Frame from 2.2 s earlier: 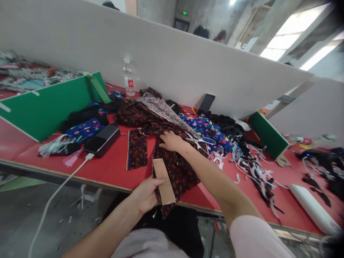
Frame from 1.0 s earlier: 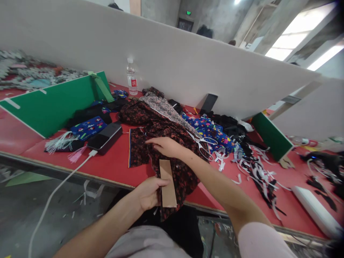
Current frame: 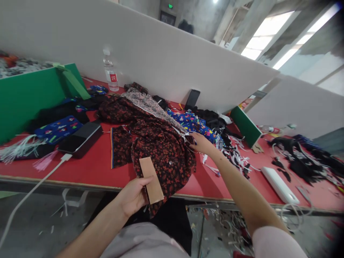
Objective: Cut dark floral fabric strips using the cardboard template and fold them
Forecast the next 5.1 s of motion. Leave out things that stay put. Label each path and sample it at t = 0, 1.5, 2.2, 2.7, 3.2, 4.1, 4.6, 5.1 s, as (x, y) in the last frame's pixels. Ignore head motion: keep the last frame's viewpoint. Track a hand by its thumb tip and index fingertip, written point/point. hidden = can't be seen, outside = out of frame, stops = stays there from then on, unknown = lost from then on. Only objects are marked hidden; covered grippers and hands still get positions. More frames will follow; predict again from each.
large metal scissors: (188, 138) (213, 158) (202, 226) (201, 223) (200, 222) (199, 222) (198, 220) (197, 219)
right hand: (191, 144)/(188, 135) (207, 161)/(204, 159) (202, 218)/(199, 241) (201, 209)/(192, 230) (201, 207)/(191, 230) (197, 206)/(194, 233) (199, 202)/(191, 229) (201, 197)/(194, 230)

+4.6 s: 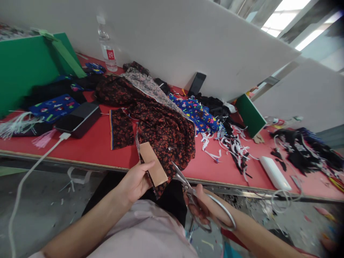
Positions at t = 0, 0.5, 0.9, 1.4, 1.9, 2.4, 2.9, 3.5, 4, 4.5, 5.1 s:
cardboard template: (153, 164) (152, 163) (153, 164) (153, 164) (153, 164) (153, 164) (153, 165) (155, 165) (154, 165) (155, 158) (159, 120)
large dark floral fabric: (155, 121) (154, 121) (154, 121) (154, 121) (154, 122) (155, 122) (154, 122) (155, 122) (155, 123) (155, 120) (148, 99)
large metal scissors: (195, 199) (195, 197) (196, 198) (196, 198) (195, 196) (194, 195) (193, 197) (191, 195) (191, 194) (189, 187) (180, 135)
left hand: (156, 162)/(157, 156) (155, 162)/(157, 157) (155, 161)/(158, 158) (156, 162)/(157, 158) (155, 163)/(157, 157) (155, 162)/(157, 156) (156, 164)/(157, 156) (157, 163)/(158, 157) (157, 164)/(159, 158) (158, 157)/(162, 154) (162, 120)/(165, 117)
right hand: (197, 183)/(187, 206) (200, 179)/(190, 207) (199, 180)/(189, 207) (196, 182)/(191, 209) (197, 178)/(186, 203) (197, 177)/(185, 203) (193, 179)/(186, 204) (193, 176)/(181, 201) (191, 175)/(181, 201) (191, 169)/(179, 192) (181, 122)/(174, 138)

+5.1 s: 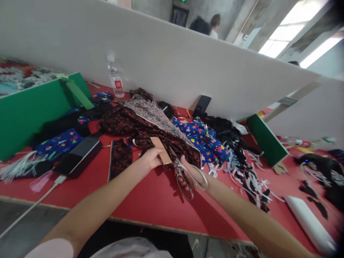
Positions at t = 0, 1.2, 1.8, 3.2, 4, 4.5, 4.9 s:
cardboard template: (161, 150) (155, 145) (154, 145) (153, 143) (155, 145) stops
large metal scissors: (183, 171) (181, 160) stops
left hand: (164, 151)/(167, 147) (158, 144)/(161, 144) (157, 144)/(160, 142) (155, 143)/(159, 142) (157, 144)/(160, 141) stops
right hand: (184, 155)/(176, 174) (183, 150)/(173, 167) stops

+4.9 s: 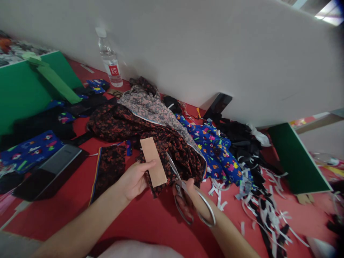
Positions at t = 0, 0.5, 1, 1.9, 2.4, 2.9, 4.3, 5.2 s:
cardboard template: (154, 162) (154, 162) (156, 165) (156, 166) (156, 166) (157, 166) (159, 170) (159, 170)
left hand: (157, 162)/(161, 157) (158, 164)/(161, 158) (160, 166)/(163, 160) (161, 167)/(163, 160) (161, 166)/(162, 160) (161, 167)/(163, 161) (163, 170)/(165, 162) (163, 170)/(165, 163)

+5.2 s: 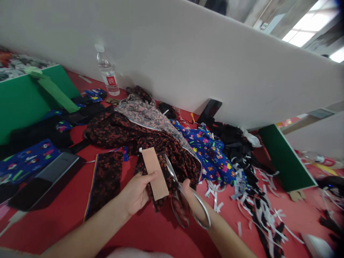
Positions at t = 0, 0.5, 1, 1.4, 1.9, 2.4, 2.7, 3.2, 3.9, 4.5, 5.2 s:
cardboard template: (155, 173) (155, 173) (155, 174) (156, 175) (157, 176) (158, 177) (158, 177) (157, 176) (159, 179) (161, 180) (161, 181)
left hand: (160, 173)/(161, 166) (159, 173)/(160, 167) (160, 174)/(160, 165) (160, 175)/(161, 167) (161, 175)/(161, 169) (163, 178)/(163, 171) (162, 177)/(163, 170) (162, 176)/(162, 169) (163, 179)/(164, 171) (165, 181)/(166, 174) (166, 182)/(166, 174)
right hand: (186, 177)/(173, 198) (184, 178)/(173, 198) (185, 178)/(174, 198) (184, 179)/(180, 208) (184, 178)/(180, 205) (184, 177)/(177, 202) (185, 179)/(178, 205) (185, 178)/(180, 206) (185, 177)/(177, 202) (186, 177)/(174, 199) (187, 178)/(177, 203)

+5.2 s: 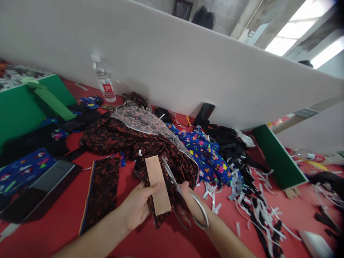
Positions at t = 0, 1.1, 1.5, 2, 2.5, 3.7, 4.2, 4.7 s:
cardboard template: (158, 185) (160, 188) (161, 190) (162, 191) (152, 178) (157, 186) (155, 191) (147, 189)
large metal scissors: (180, 192) (180, 190) (180, 190) (180, 189) (187, 185) (181, 189) (178, 194) (181, 195)
left hand: (163, 186)/(163, 178) (165, 188)/(165, 181) (165, 190)/(166, 183) (168, 191)/(169, 184) (157, 178)/(162, 171) (161, 181)/(163, 174) (154, 174)/(158, 169) (148, 173)/(151, 170)
right hand: (183, 180)/(175, 206) (183, 179)/(179, 206) (184, 180)/(179, 207) (183, 180)/(176, 202) (188, 183)/(181, 193) (167, 196)/(172, 183) (163, 202)/(168, 191) (178, 194)/(173, 203)

